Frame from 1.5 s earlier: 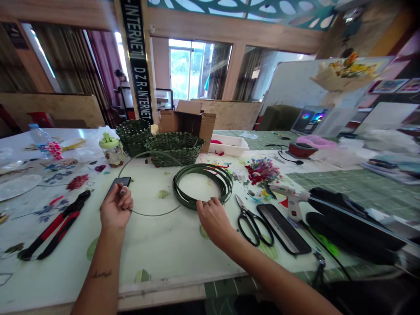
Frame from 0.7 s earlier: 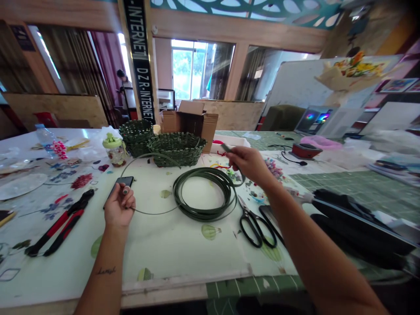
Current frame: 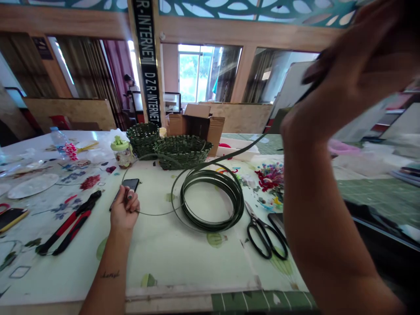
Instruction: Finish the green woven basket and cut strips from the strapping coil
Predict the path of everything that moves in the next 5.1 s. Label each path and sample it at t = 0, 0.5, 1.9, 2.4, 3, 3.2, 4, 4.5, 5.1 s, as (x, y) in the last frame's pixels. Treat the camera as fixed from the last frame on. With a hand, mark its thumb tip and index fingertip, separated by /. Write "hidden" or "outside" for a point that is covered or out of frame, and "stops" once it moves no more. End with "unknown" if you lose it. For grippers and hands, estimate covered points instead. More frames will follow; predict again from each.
green strapping coil: (211, 199) (204, 201) (207, 201) (186, 202) (180, 199) (179, 190) (184, 194) stops
bunch of cut green strips: (138, 181) (129, 180) (210, 146) (258, 132) (227, 185) (229, 197) (234, 238) (244, 238) (239, 242)
left hand: (123, 187)/(127, 189) (134, 190)/(140, 193) (232, 230)/(225, 218) (158, 201)/(162, 205) (173, 225)/(172, 228) (159, 203)/(162, 207) (180, 243)/(190, 232) (177, 223)/(180, 222) (188, 235)/(199, 239)
right hand: (236, 100)/(232, 100) (206, 187)/(205, 191) (231, 101)/(237, 114) (316, 51)/(309, 70) (259, 238)/(253, 237) unknown

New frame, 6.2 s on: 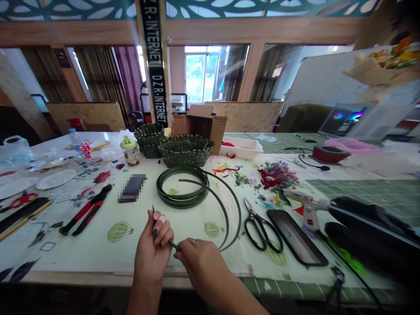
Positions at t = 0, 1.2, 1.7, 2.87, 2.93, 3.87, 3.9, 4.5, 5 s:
green strapping coil: (182, 186) (182, 186) (182, 186) (198, 189) (197, 187) (197, 187) (197, 187) (193, 190) (192, 190)
bunch of cut green strips: (224, 240) (208, 245) (174, 240) (175, 291) (170, 290) (143, 247) (143, 246) (149, 212) (154, 212)
black-handled scissors: (260, 226) (260, 226) (260, 226) (260, 226) (260, 226) (260, 226) (260, 226) (258, 224) (219, 258)
left hand: (153, 212)/(154, 219) (137, 216)/(134, 225) (100, 201)/(92, 203) (180, 201)/(184, 207) (178, 195)/(181, 200) (207, 231)/(205, 241) (205, 229)/(203, 240) (194, 218)/(195, 227) (193, 218)/(197, 223)
right hand: (179, 253)/(181, 259) (181, 266)/(181, 266) (211, 236)/(213, 240) (201, 300)/(201, 297) (196, 301)/(197, 298) unknown

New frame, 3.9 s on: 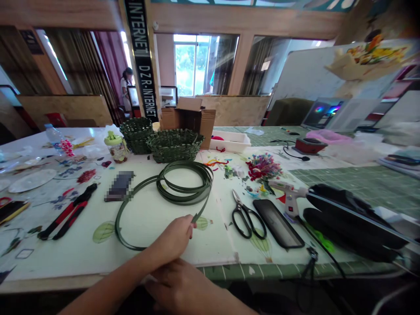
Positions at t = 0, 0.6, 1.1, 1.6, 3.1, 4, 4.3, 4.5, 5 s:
green strapping coil: (185, 182) (181, 185) (180, 185) (179, 185) (179, 185) (181, 186) (181, 186) (179, 189) (181, 196)
bunch of cut green strips: (129, 245) (134, 210) (139, 209) (136, 211) (134, 212) (124, 223) (135, 192) (136, 176) (182, 197)
black-handled scissors: (245, 215) (244, 214) (203, 251) (194, 244) (191, 244) (246, 217) stops
left hand: (193, 223)/(191, 233) (180, 212)/(183, 222) (179, 213)/(184, 217) (179, 221)/(181, 230) (177, 224)/(173, 240) (166, 232)/(158, 249) (125, 220)/(132, 229) (105, 193)/(118, 200) (145, 182)/(151, 189)
right hand: (162, 307)/(158, 291) (244, 218)/(250, 222) (209, 266)/(197, 268) (195, 255)/(186, 252) (180, 251)/(194, 261) (212, 205)/(204, 200) (193, 196)/(190, 200) (207, 183)/(204, 184) (192, 194)/(187, 194)

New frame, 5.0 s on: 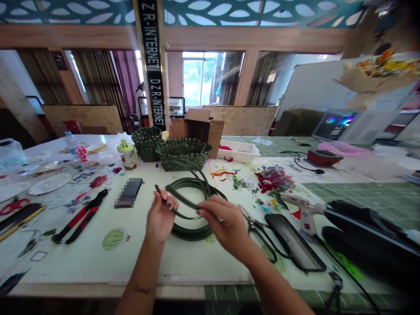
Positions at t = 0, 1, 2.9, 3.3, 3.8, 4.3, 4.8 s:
green strapping coil: (194, 207) (190, 207) (198, 198) (194, 204) stops
bunch of cut green strips: (194, 208) (212, 216) (239, 281) (215, 255) (214, 264) (211, 262) (166, 263)
left hand: (158, 191)/(163, 199) (172, 197)/(181, 204) (173, 202)/(183, 201) (145, 222)/(162, 218) (161, 231)/(165, 232) (143, 228)/(141, 228) (83, 209)/(81, 202)
right hand: (205, 206)/(199, 206) (198, 219)/(196, 220) (207, 292)/(216, 303) (174, 252)/(177, 263) (177, 264)/(175, 269) (173, 274)/(176, 274) (205, 259)/(210, 259)

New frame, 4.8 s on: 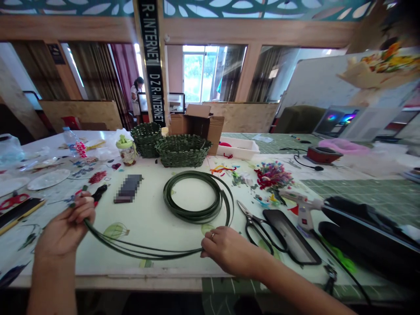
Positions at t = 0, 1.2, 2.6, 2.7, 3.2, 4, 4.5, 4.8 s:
bunch of cut green strips: (164, 255) (135, 216) (147, 189) stops
black-handled scissors: (258, 227) (258, 227) (254, 229) (257, 230) (201, 245) (198, 235) (199, 229) (200, 228)
left hand: (82, 202)/(79, 196) (135, 215)/(133, 223) (147, 201)/(143, 202) stops
right hand: (202, 252)/(208, 252) (171, 244)/(177, 241) (254, 232)/(262, 237) (258, 231)/(265, 236) (198, 251)/(187, 250) (193, 238)/(185, 239) (192, 231)/(187, 231) (191, 228)/(197, 243)

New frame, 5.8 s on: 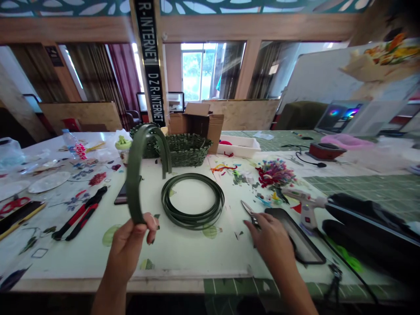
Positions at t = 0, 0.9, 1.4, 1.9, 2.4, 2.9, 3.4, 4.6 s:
bunch of cut green strips: (140, 144) (232, 171) (238, 171) (239, 174) (199, 199) (132, 222) stops
black-handled scissors: (257, 221) (264, 228) stops
smartphone: (124, 193) (124, 193) (132, 183) (146, 169) (143, 172) stops
left hand: (146, 221)/(149, 227) (155, 210)/(151, 197) (138, 193)/(117, 181) (149, 172)/(138, 164) (186, 243)/(184, 240) (114, 243)/(118, 236) (103, 238)/(109, 231) (192, 228)/(194, 227)
right hand: (245, 221)/(250, 216) (228, 194)/(229, 193) (237, 188)/(237, 185) (238, 189)/(237, 188) (191, 206)/(191, 207) (197, 219)/(194, 207) (207, 225)/(204, 212) (328, 257)/(327, 271)

